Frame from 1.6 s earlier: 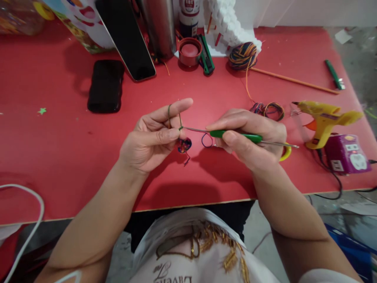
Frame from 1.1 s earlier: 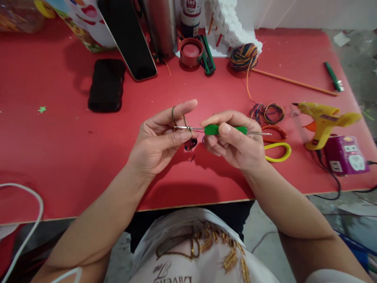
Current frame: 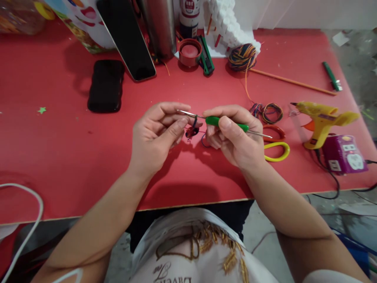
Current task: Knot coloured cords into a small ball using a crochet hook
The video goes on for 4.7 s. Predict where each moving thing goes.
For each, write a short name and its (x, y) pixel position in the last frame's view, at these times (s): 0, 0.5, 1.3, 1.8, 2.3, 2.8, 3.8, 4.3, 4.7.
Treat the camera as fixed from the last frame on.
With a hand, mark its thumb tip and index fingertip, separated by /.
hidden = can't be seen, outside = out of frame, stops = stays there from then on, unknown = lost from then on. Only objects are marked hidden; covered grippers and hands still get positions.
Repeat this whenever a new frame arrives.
green-handled crochet hook: (226, 123) (219, 122) (219, 119) (213, 125) stops
small knotted multicoloured cord piece: (193, 130) (193, 136) (203, 139) (189, 130) (191, 133) (187, 138) (195, 136) (196, 137) (193, 134)
left hand: (190, 121)/(189, 108) (194, 128)/(192, 125) (189, 127)/(198, 125) (197, 120)/(191, 123) (193, 122)/(192, 120) (195, 126)/(192, 122) (195, 127)/(192, 123) (193, 124)/(191, 123) (193, 122)/(191, 122)
right hand: (219, 121)/(209, 114) (216, 118)/(198, 111) (217, 109)/(198, 111) (204, 121)/(191, 113) (206, 116)/(194, 113) (209, 115)/(195, 114) (207, 117)/(194, 114) (205, 115)/(194, 114) (203, 116)/(192, 114)

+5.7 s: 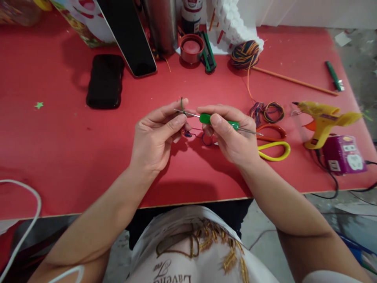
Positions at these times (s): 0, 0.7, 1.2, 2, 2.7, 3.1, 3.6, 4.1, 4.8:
green-handled crochet hook: (219, 122) (219, 122) (219, 122) (216, 132) (224, 130) (236, 116) (223, 120) (220, 121) (218, 120)
small knotted multicoloured cord piece: (187, 131) (189, 125) (191, 131) (188, 122) (190, 128) (199, 123) (190, 132) (194, 123) (188, 130)
left hand: (190, 116)/(185, 101) (187, 110)/(187, 106) (190, 115)/(188, 98) (188, 116)/(180, 91) (177, 104)/(189, 108) (194, 122)/(204, 114) (195, 122)/(196, 116) (194, 118)/(190, 114) (188, 118)/(186, 107)
right hand: (211, 117)/(199, 111) (210, 117)/(198, 111) (209, 116)/(198, 111) (203, 131)/(192, 114) (211, 128)/(197, 119) (227, 112)/(213, 108) (215, 113)/(204, 111) (212, 115)/(197, 112) (210, 113)/(199, 110)

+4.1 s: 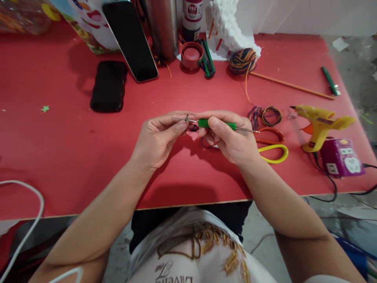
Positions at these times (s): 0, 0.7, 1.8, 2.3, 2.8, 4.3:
green-handled crochet hook: (217, 125) (216, 124) (212, 133) (213, 131) (207, 137) (225, 137)
small knotted multicoloured cord piece: (193, 127) (187, 133) (186, 133) (185, 135) (185, 133) (169, 142)
left hand: (193, 123)/(189, 118) (187, 122)/(186, 112) (189, 121)/(185, 110) (187, 120)/(183, 110) (189, 120)/(182, 110) (179, 134)/(184, 121)
right hand: (209, 120)/(196, 117) (207, 118)/(198, 114) (203, 128)/(193, 120) (205, 123)/(195, 118) (196, 134)/(188, 122) (210, 138)/(199, 133)

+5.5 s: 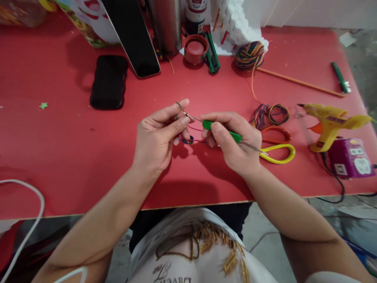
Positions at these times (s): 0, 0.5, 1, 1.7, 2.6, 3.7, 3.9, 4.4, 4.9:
green-handled crochet hook: (223, 131) (215, 141) (228, 140) (228, 133) (223, 133) (241, 137) (241, 134) (229, 128) (228, 130)
small knotted multicoloured cord piece: (187, 139) (182, 140) (171, 141) (181, 146) (192, 135) (186, 149) (189, 149) (193, 139) (192, 138)
left hand: (194, 119)/(190, 102) (192, 120)/(189, 105) (186, 127)/(190, 110) (195, 134)/(199, 113) (199, 118)/(193, 104) (183, 136)/(189, 124) (190, 136)/(192, 125) (198, 126)/(199, 114) (200, 121)/(196, 109)
right hand: (212, 128)/(202, 118) (200, 143)/(191, 128) (212, 139)/(199, 132) (218, 131)/(206, 124) (213, 128)/(201, 119) (225, 136)/(213, 130) (227, 135)/(214, 129) (221, 124)/(208, 119) (217, 128)/(205, 120)

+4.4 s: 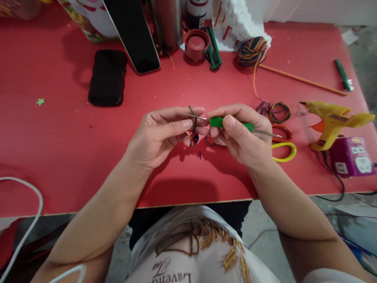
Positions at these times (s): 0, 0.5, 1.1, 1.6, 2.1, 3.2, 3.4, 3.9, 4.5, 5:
green-handled crochet hook: (232, 125) (230, 127) (221, 133) (224, 132) (225, 129) (232, 120) (232, 118) (230, 119) (229, 119) (225, 122)
small knotted multicoloured cord piece: (194, 137) (193, 136) (196, 136) (194, 132) (189, 134) (194, 128) (198, 127) (204, 129) (204, 133) (199, 125)
left hand: (200, 123)/(201, 111) (202, 118)/(198, 105) (200, 115)/(194, 104) (197, 114)/(195, 103) (193, 115)/(187, 90) (195, 118)/(196, 115) (196, 119)/(198, 116) (196, 120)/(202, 131) (201, 125)/(204, 128) (199, 120)/(202, 117)
right hand: (224, 121)/(210, 115) (219, 124)/(207, 117) (208, 134)/(198, 117) (213, 132)/(202, 117) (209, 127)/(202, 116) (222, 115)/(213, 110) (224, 112)/(214, 109) (223, 113)/(211, 111) (224, 113)/(211, 111) (217, 117)/(206, 115)

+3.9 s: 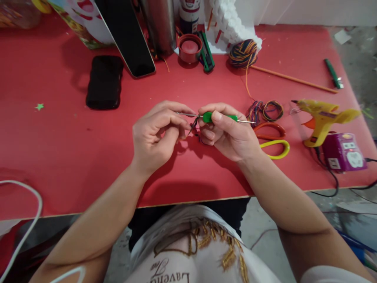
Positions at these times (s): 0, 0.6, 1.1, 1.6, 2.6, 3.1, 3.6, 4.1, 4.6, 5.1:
green-handled crochet hook: (219, 118) (218, 118) (214, 121) (214, 120) (213, 120) (216, 118) (216, 117) (210, 114) (205, 116) (209, 117)
small knotted multicoloured cord piece: (195, 128) (196, 132) (190, 125) (191, 138) (186, 133) (193, 133) (188, 136) (188, 129) (188, 124) (185, 125)
left hand: (187, 120)/(193, 130) (193, 125)/(195, 127) (190, 120)/(193, 117) (196, 125)/(194, 115) (192, 120)/(192, 114) (199, 126)/(198, 116) (195, 123)/(198, 118) (193, 121)/(190, 116) (190, 120)/(192, 117) (187, 117)/(191, 114)
right hand: (212, 112)/(201, 111) (212, 113)/(201, 111) (207, 116)/(197, 115) (204, 116)/(197, 113) (203, 114)/(197, 112) (206, 113)/(198, 110) (205, 112)/(196, 110) (199, 107)/(193, 105) (199, 109)/(195, 108) (198, 111)/(194, 110)

